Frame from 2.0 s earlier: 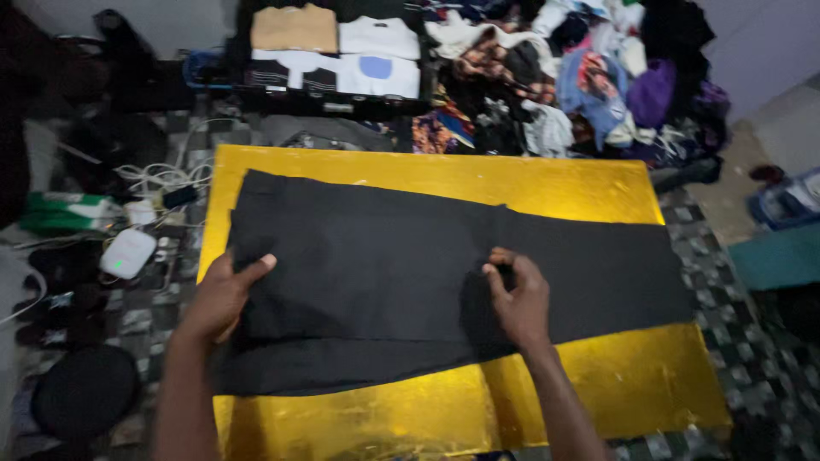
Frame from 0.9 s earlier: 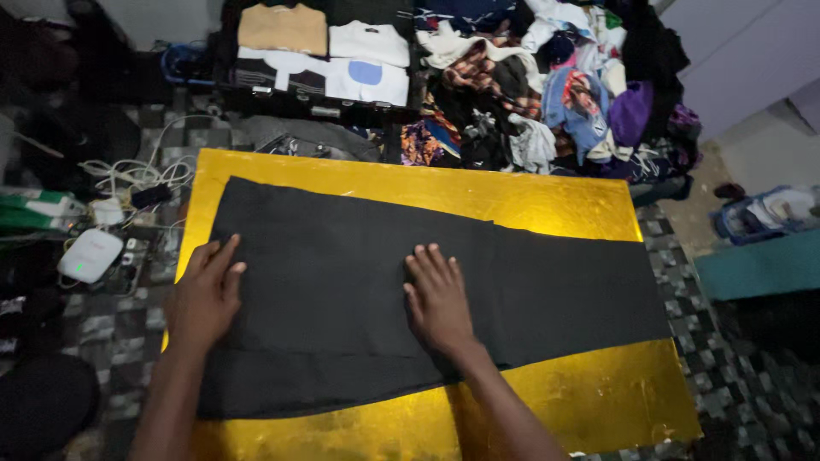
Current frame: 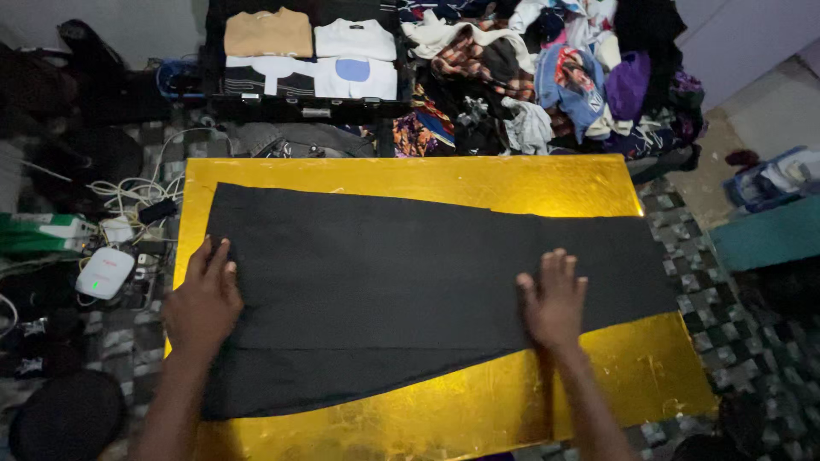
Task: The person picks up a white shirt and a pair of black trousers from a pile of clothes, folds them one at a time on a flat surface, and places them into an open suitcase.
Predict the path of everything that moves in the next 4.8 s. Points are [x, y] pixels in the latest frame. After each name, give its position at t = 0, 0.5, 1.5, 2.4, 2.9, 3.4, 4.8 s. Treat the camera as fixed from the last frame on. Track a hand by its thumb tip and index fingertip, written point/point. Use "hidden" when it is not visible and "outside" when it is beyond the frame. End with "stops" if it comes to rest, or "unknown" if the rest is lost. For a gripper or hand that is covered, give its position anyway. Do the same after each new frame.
black trousers: [410, 288] [365, 283] [378, 291] [359, 294] [357, 293] [349, 292] [355, 287]
left hand: [231, 269]/[225, 244] [287, 264]/[266, 251] [454, 262]/[481, 248] [235, 275]/[238, 245] [236, 292]/[219, 265] [224, 297]/[204, 264] [254, 266]/[230, 229]
right hand: [522, 277]/[550, 253] [658, 272]/[644, 295] [534, 294]/[538, 252] [393, 370]/[385, 334] [443, 289]/[450, 262] [481, 260]/[496, 248] [454, 247]/[473, 221]

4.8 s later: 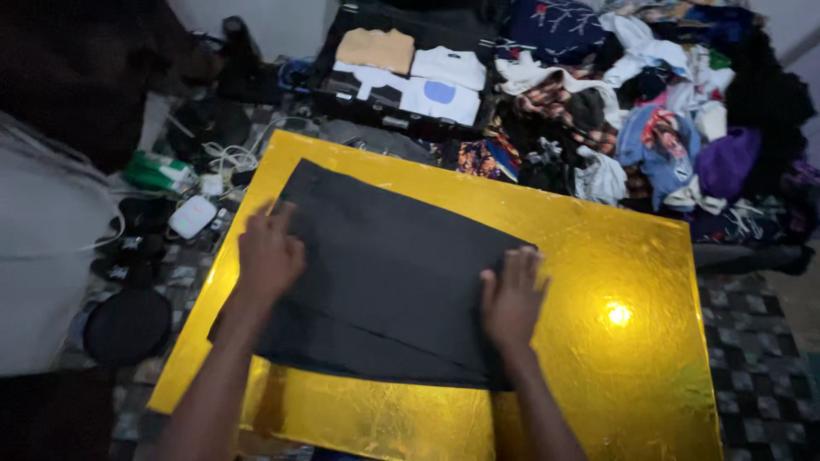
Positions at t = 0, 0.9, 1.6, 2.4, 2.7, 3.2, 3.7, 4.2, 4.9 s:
black trousers: [382, 284] [386, 287] [396, 315] [391, 307] [427, 315] [410, 340] [410, 340] [410, 340] [364, 377]
left hand: [301, 241]/[290, 204] [384, 257]/[384, 231] [353, 256]/[404, 253] [346, 277]/[329, 248] [396, 352]/[393, 343] [391, 309]/[392, 281] [381, 352]/[363, 295] [350, 335]/[342, 297] [290, 406]/[289, 354]
right hand: [486, 273]/[512, 254] [498, 318]/[536, 305] [417, 323]/[421, 292] [407, 254]/[421, 222] [405, 231]/[425, 199] [400, 317]/[427, 286] [482, 340]/[525, 324] [477, 302]/[508, 284] [412, 383]/[432, 354]

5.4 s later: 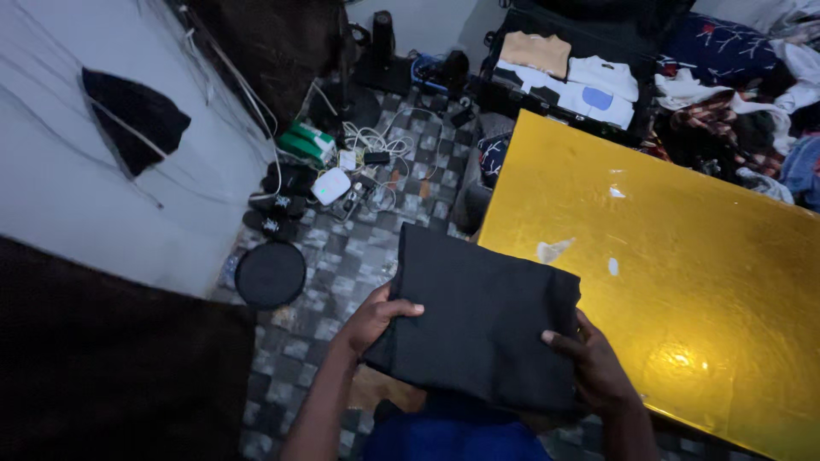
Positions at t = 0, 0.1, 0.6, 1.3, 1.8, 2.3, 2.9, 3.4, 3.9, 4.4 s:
black trousers: [477, 320] [463, 306] [405, 176] [483, 120] [508, 34] [498, 61] [493, 83] [494, 73] [494, 65] [494, 65]
left hand: [418, 304]/[425, 283] [396, 289]/[404, 269] [342, 154]/[357, 154] [431, 91]/[440, 100] outside/[480, 22] [469, 43]/[460, 58] [467, 80]/[469, 56] [478, 75]/[481, 55] [471, 78]/[483, 56] [466, 79]/[481, 60]
right hand: [546, 336]/[546, 305] [530, 314]/[530, 282] [473, 170]/[485, 152] [541, 117]/[555, 117] [550, 33]/[566, 37] [529, 67]/[538, 66] [522, 116]/[536, 102] [511, 111]/[525, 94] [512, 87]/[525, 65] [516, 87]/[523, 69]

